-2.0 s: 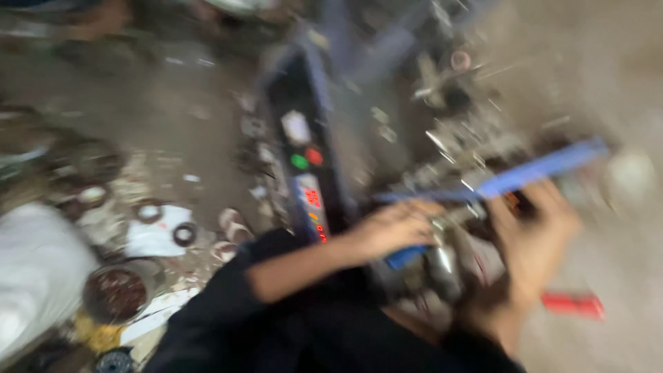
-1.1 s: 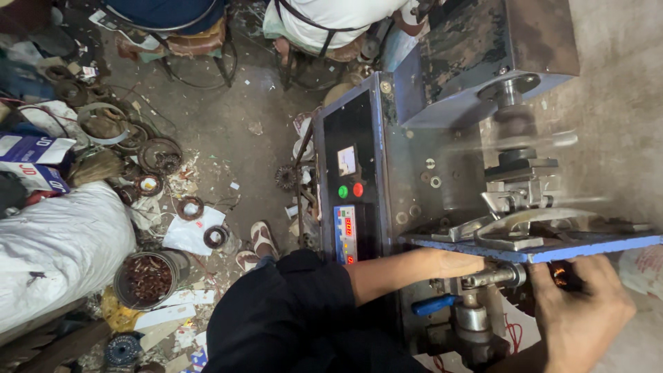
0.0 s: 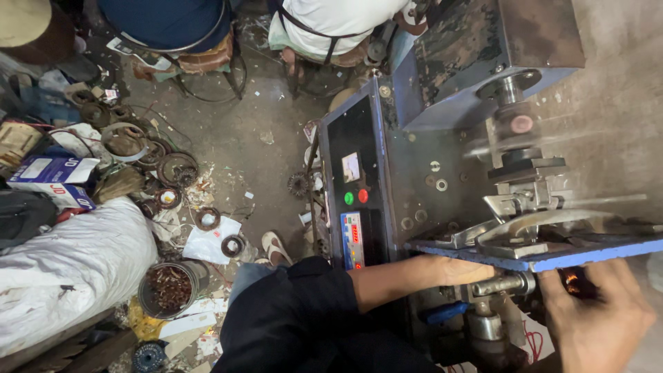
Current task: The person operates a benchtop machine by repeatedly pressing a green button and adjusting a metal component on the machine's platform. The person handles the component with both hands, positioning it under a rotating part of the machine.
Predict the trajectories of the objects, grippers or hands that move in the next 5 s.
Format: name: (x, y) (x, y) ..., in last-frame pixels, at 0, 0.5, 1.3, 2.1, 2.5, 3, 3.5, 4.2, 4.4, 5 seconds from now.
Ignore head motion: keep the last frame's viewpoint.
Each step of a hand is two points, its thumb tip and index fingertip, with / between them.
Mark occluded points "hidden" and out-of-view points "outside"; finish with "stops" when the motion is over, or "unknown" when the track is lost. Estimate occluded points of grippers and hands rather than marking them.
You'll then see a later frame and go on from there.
left hand: (508, 252)/(523, 251) (504, 252)/(532, 256) (497, 255)/(522, 260) (498, 244)/(522, 256) (501, 238)/(525, 248) (503, 245)/(524, 254) (506, 249)/(524, 253) (508, 244)/(524, 254) (503, 244)/(519, 252) (502, 263)/(518, 259)
right hand: (547, 266)/(573, 247) (544, 267)/(565, 247) (542, 266)/(562, 249) stops

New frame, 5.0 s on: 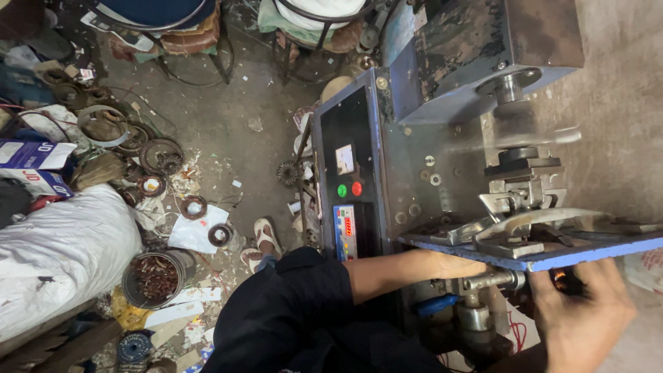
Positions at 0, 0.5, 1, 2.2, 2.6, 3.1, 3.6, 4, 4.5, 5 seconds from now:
left hand: (497, 256)/(512, 252) (500, 240)/(518, 244) (494, 248)/(510, 248) (485, 238)/(517, 239) (501, 249)/(514, 257) (503, 248)/(515, 252) (503, 245)/(521, 248) (505, 245)/(516, 251) (499, 254)/(521, 252) (500, 252)/(518, 252)

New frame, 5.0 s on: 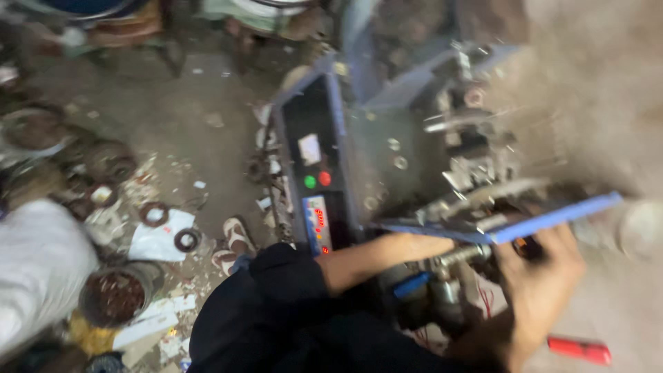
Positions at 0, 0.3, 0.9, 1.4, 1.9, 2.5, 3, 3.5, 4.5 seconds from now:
slotted metal stator with copper windings: (513, 245) (512, 250) (528, 246) (525, 249) (526, 251) (514, 250) (501, 262) (493, 271) (513, 304)
left hand: (466, 227)/(482, 226) (462, 247)/(476, 246) (510, 131)/(513, 124) (476, 123)/(478, 107) (433, 176)/(428, 179) (468, 274)/(474, 231) (483, 290)/(484, 236) (468, 299)/(485, 259) (489, 312)/(518, 267)
right hand: (497, 229)/(514, 214) (506, 236)/(518, 220) (512, 236)/(525, 222) (512, 242)/(527, 228) (509, 244)/(526, 231) (512, 246)/(527, 239) (502, 253)/(522, 247) (490, 270)/(527, 271) (516, 306)/(531, 302)

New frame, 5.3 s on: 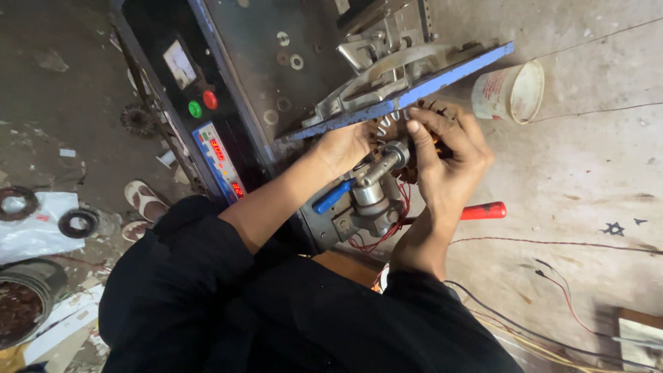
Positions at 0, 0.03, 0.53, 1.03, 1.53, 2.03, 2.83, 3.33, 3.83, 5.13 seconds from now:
slotted metal stator with copper windings: (412, 135) (409, 133) (407, 136) (409, 138) (410, 136) (391, 115) (396, 112) (420, 113) (416, 126) (414, 119)
left hand: (369, 104)/(385, 104) (369, 104)/(384, 102) (364, 111)/(372, 100) (365, 123)/(376, 113) (364, 122)/(380, 113) (275, 164)/(282, 155) (196, 175)/(190, 135) (305, 169)/(316, 158) (371, 124)/(384, 117) (366, 110)/(384, 102)
right hand: (410, 123)/(420, 109) (409, 122)/(418, 108) (403, 110)/(416, 102) (406, 111)/(409, 100) (398, 117)/(403, 88) (383, 104)/(388, 75) (390, 99)/(397, 76) (408, 100)/(415, 77) (411, 105)/(417, 79) (398, 104)/(412, 82)

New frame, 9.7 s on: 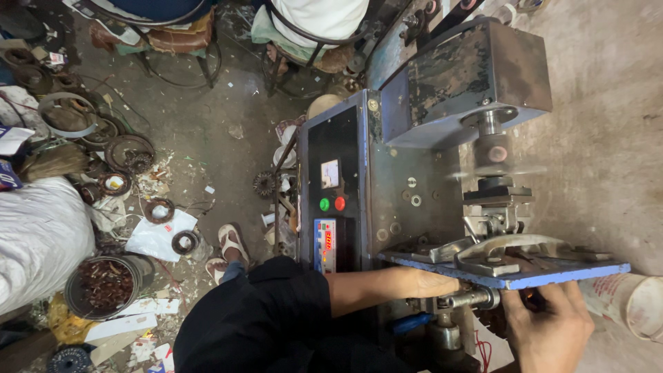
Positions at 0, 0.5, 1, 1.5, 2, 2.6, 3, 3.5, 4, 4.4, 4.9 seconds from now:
slotted metal stator with copper windings: (517, 297) (515, 296) (516, 296) (514, 297) (503, 302) (498, 297) (499, 296) stops
left hand: (466, 272)/(491, 270) (468, 271)/(490, 267) (470, 270)/(492, 266) (467, 276)/(488, 272) (446, 248)/(463, 256) (441, 246)/(460, 251) (454, 256)/(472, 259) (464, 263)/(477, 265) (466, 273)/(478, 273) (463, 265)/(480, 264) (464, 267)/(477, 267)
right hand: (509, 279)/(522, 263) (507, 277)/(522, 263) (507, 278)/(524, 265) (507, 280)/(522, 264) (508, 282)/(521, 265) (502, 279)/(517, 259) (492, 281)/(504, 260) (492, 280)/(506, 266) stops

